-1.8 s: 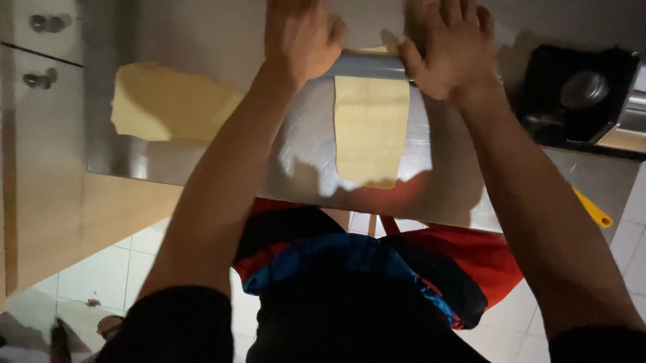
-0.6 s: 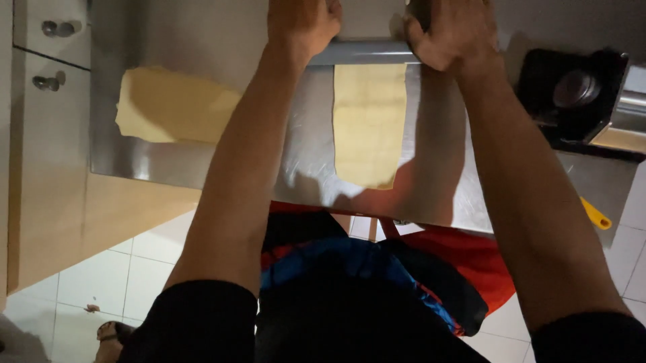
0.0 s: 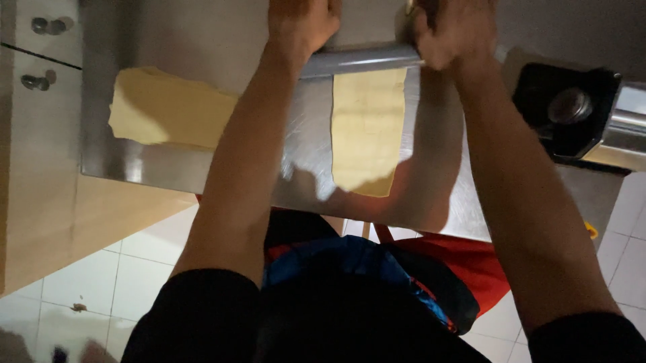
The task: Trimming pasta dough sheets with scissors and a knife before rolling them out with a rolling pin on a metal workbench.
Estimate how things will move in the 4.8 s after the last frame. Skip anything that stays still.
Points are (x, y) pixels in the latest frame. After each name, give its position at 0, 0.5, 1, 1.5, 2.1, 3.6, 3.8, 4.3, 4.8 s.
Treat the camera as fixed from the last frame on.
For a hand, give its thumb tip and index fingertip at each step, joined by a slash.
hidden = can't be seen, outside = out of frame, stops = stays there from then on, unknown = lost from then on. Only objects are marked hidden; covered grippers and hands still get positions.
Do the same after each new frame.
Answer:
gray rolling pin: (365, 59) (371, 126) (359, 155) (364, 127) (370, 107) (370, 89) (367, 83) (375, 89) (376, 71)
left hand: outside/(325, 3) (339, 117)/(324, 120) (316, 137)/(305, 137) (322, 94)/(306, 88) (336, 47)/(317, 62) (358, 101)/(329, 62) (356, 96)/(336, 64) (363, 92)/(335, 52) unknown
right hand: (416, 14)/outside (418, 112)/(434, 126) (396, 168)/(411, 122) (407, 99)/(419, 59) (427, 69)/(442, 30) (411, 61)/(415, 24) (419, 61)/(417, 7) (408, 79)/(421, 36) unknown

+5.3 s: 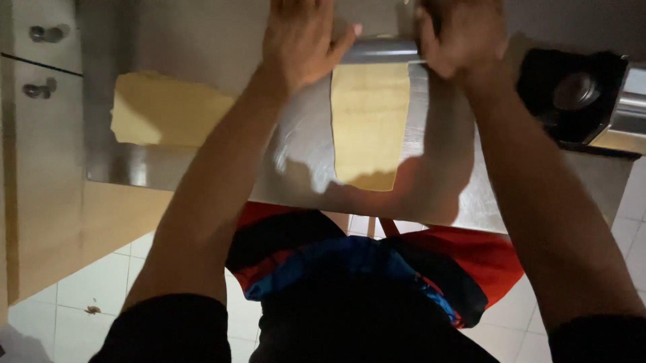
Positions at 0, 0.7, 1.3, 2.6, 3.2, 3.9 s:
gray rolling pin: (378, 50) (375, 122) (371, 114) (362, 194) (370, 171) (372, 100)
left hand: (359, 29)/outside (346, 143)/(332, 111) (343, 93)/(329, 63) (321, 210)/(318, 181) (342, 174)/(322, 131) (353, 40)/(332, 26)
right hand: (418, 23)/(424, 13) (418, 136)/(422, 111) (418, 100)/(420, 73) (406, 205)/(405, 183) (405, 187)/(412, 158) (408, 118)/(417, 63)

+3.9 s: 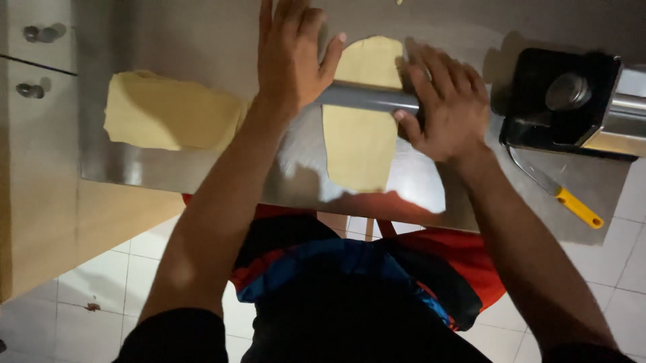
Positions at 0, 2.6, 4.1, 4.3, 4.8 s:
gray rolling pin: (363, 98) (374, 31) (363, 129) (365, 115) (366, 96)
left hand: (344, 37)/(322, 23) (313, 5)/outside (327, 118)/(304, 84) (323, 93)/(314, 63) (310, 61)/(320, 25)
right hand: (398, 116)/(408, 60) outside (398, 140)/(409, 89) (409, 113)/(415, 68) (410, 62)/(419, 25)

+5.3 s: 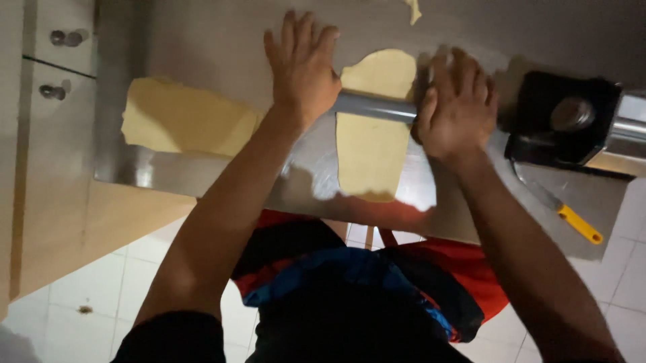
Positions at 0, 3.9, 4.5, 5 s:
gray rolling pin: (374, 107) (375, 43) (411, 43) (435, 25)
left hand: (322, 72)/(331, 33) outside (348, 162)/(345, 149) (362, 178)/(345, 138)
right hand: (428, 87)/(435, 53) (428, 0)/(434, 19) (437, 75)/(453, 51) (457, 69)/(485, 49)

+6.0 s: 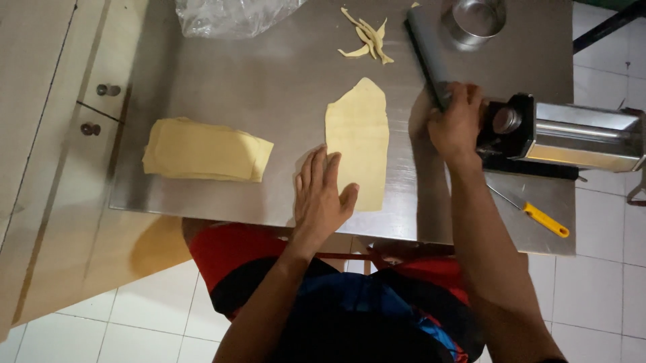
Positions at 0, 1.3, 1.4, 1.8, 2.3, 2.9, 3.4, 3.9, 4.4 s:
gray rolling pin: (432, 63) (431, 87) stops
yellow-handled knife: (525, 208) (387, 197) (386, 199) (383, 197) (378, 198) (403, 200) (456, 208) (473, 207) (475, 206)
thin dough trimming strip: hidden hidden hidden hidden hidden (362, 207) (362, 207) (367, 207) (343, 176)
left hand: (356, 185)/(338, 154) (309, 171)/(312, 162) (308, 171)/(312, 161) (309, 171)/(315, 164) (310, 170)/(315, 166) (312, 171)/(316, 169) (351, 199)/(352, 188) (364, 221)/(380, 213) (357, 162)/(356, 171)
right hand: (438, 107)/(454, 87) (398, 205)/(392, 210) (394, 202)/(390, 210) (393, 203)/(382, 206) (389, 204)/(376, 203) (418, 208)/(406, 211) (491, 230)/(469, 223) (478, 221)/(462, 201) (477, 217)/(462, 200)

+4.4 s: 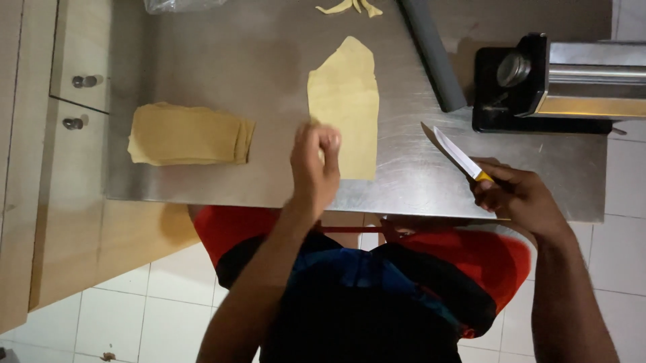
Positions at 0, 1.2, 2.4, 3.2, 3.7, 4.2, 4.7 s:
yellow-handled knife: (478, 173) (478, 168) (441, 147) (418, 183) (407, 189) (437, 161) (417, 82)
single pasta dough sheet: (345, 110) (345, 110) (350, 114) (355, 145) (366, 141) (367, 144) (365, 147)
thin dough trimming strip: (320, 151) (355, 8) stops
left hand: (333, 135)/(334, 145) (312, 79)/(321, 67) (349, 87)/(350, 76) (357, 106)/(355, 72) (371, 103)/(378, 64) (361, 111)/(345, 88) (357, 110)/(359, 97)
right hand: (480, 186)/(464, 167) (480, 177)/(469, 168) (425, 158)/(428, 154) (377, 189)/(409, 200) (377, 193)/(396, 205) (407, 163)/(427, 173) (381, 114)/(409, 100)

